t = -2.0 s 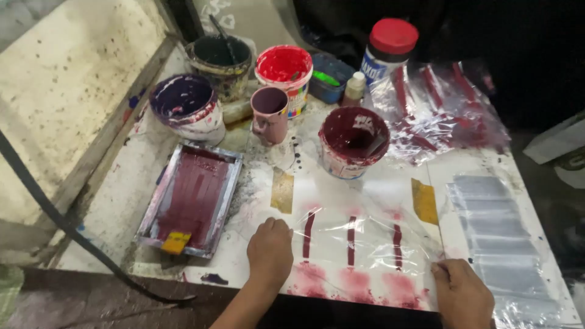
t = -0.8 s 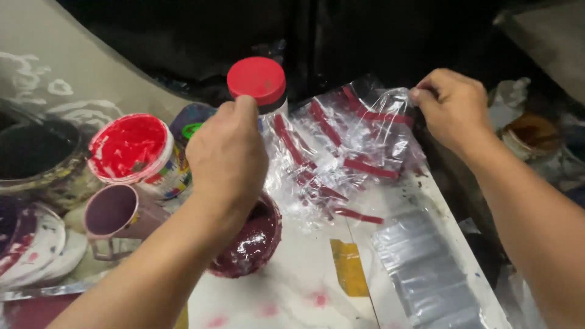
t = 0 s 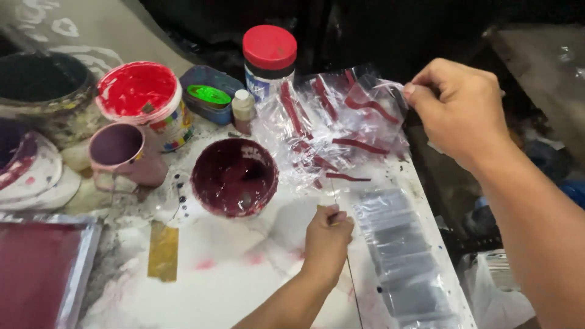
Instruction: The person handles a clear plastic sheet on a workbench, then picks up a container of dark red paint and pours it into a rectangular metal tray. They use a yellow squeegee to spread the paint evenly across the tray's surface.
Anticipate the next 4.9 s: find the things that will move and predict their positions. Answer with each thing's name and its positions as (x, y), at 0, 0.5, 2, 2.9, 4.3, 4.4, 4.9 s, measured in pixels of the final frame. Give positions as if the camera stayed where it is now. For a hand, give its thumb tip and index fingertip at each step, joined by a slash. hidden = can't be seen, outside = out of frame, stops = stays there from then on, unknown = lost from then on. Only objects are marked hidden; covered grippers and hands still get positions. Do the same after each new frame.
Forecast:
clear plastic sheet with three dark red stripes: (356, 146) (359, 170) (328, 103) (318, 102) (317, 105) stops
left hand: (348, 219)/(338, 208) (355, 227)/(344, 213) (258, 109)/(260, 114) (259, 101)/(259, 100) (278, 109)/(287, 109) (278, 112)/(287, 109) (269, 118)/(276, 118)
right hand: (413, 85)/(413, 98) (426, 146)/(424, 152) (398, 72)/(397, 75) (366, 88)/(358, 73) (357, 94)/(341, 92) (354, 97)/(340, 95) (348, 100)/(338, 105)

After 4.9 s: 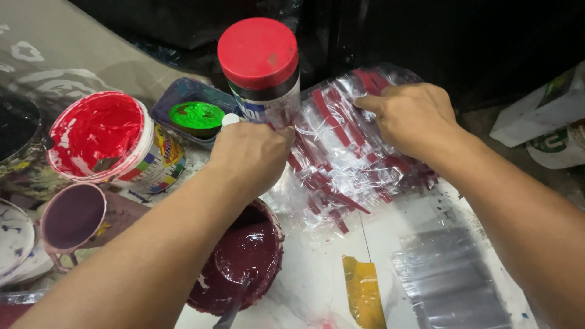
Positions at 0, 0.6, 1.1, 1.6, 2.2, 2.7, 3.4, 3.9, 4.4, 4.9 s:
left hand: (271, 146)/(281, 142) (276, 146)/(279, 149) (287, 147)/(285, 154) (216, 119)/(202, 119) (380, 309)/(371, 298) outside outside outside outside outside
right hand: (379, 107)/(364, 113) (379, 111)/(362, 116) (374, 116)/(360, 120) (451, 160)/(430, 139) outside outside outside outside outside outside

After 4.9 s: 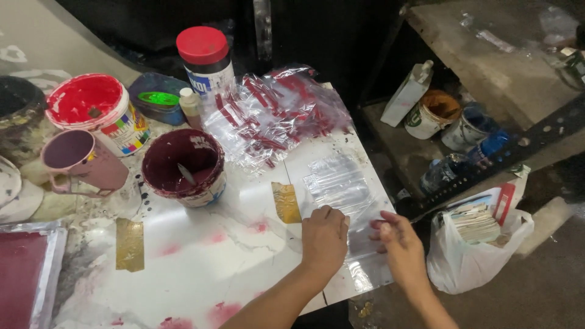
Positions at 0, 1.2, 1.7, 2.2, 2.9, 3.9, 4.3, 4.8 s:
blank clear plastic sheet: (353, 219) (343, 218) (321, 228) (253, 255) (214, 277) stops
left hand: (342, 219)/(342, 224) (323, 165)/(315, 166) (264, 218)/(265, 184) (170, 258)/(165, 254) (130, 318)/(142, 286) (126, 319)/(139, 288) (131, 315)/(140, 289) (136, 315)/(145, 290)
right hand: (382, 226)/(381, 215) (368, 242)/(369, 236) (378, 253)/(373, 249) (332, 255)/(328, 253) (302, 251)/(302, 247) (299, 256)/(297, 235) (296, 253)/(295, 233) (295, 251)/(296, 234)

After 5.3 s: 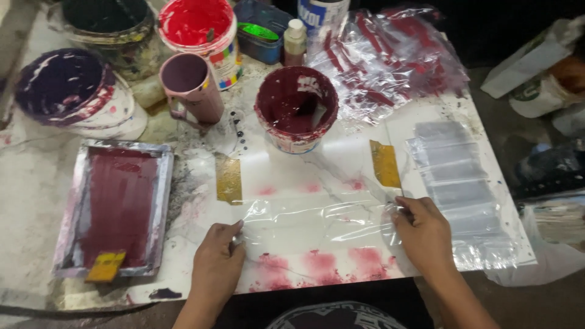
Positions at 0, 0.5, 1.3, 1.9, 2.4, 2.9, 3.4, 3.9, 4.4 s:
left hand: (241, 245)/(241, 223) (238, 240)/(236, 220) (293, 256)/(274, 219) (293, 255)/(274, 219) (287, 258)/(267, 220) (283, 261)/(259, 223) (281, 263)/(256, 226) (285, 261)/(258, 221) (288, 257)/(265, 216)
right hand: (397, 215)/(397, 199) (398, 216)/(399, 201) (379, 240)/(382, 215) (377, 236)/(383, 214) stops

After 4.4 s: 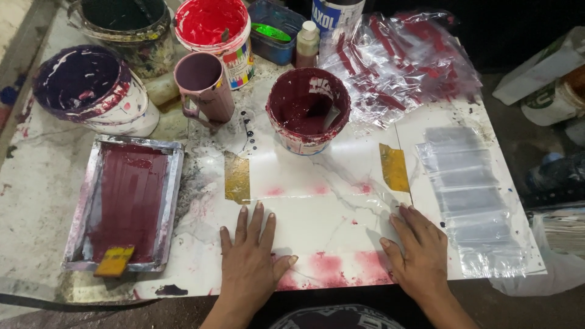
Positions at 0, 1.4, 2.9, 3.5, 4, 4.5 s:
left hand: (294, 257)/(272, 216) (293, 265)/(271, 225) (291, 255)/(268, 215) (289, 256)/(264, 214) (287, 248)/(263, 211) (287, 247)/(263, 210)
right hand: (385, 239)/(392, 218) (384, 241)/(385, 228) (386, 241)/(388, 229) (386, 239)/(389, 228) (381, 240)/(389, 221) (383, 240)/(392, 219)

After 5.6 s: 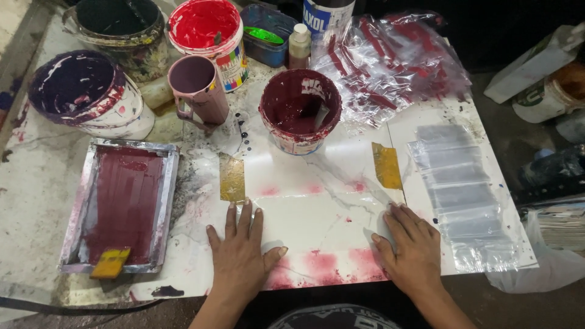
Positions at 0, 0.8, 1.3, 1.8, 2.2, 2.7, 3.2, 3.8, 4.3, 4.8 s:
left hand: (284, 246)/(258, 209) (283, 245)/(257, 209) (284, 256)/(260, 220) stops

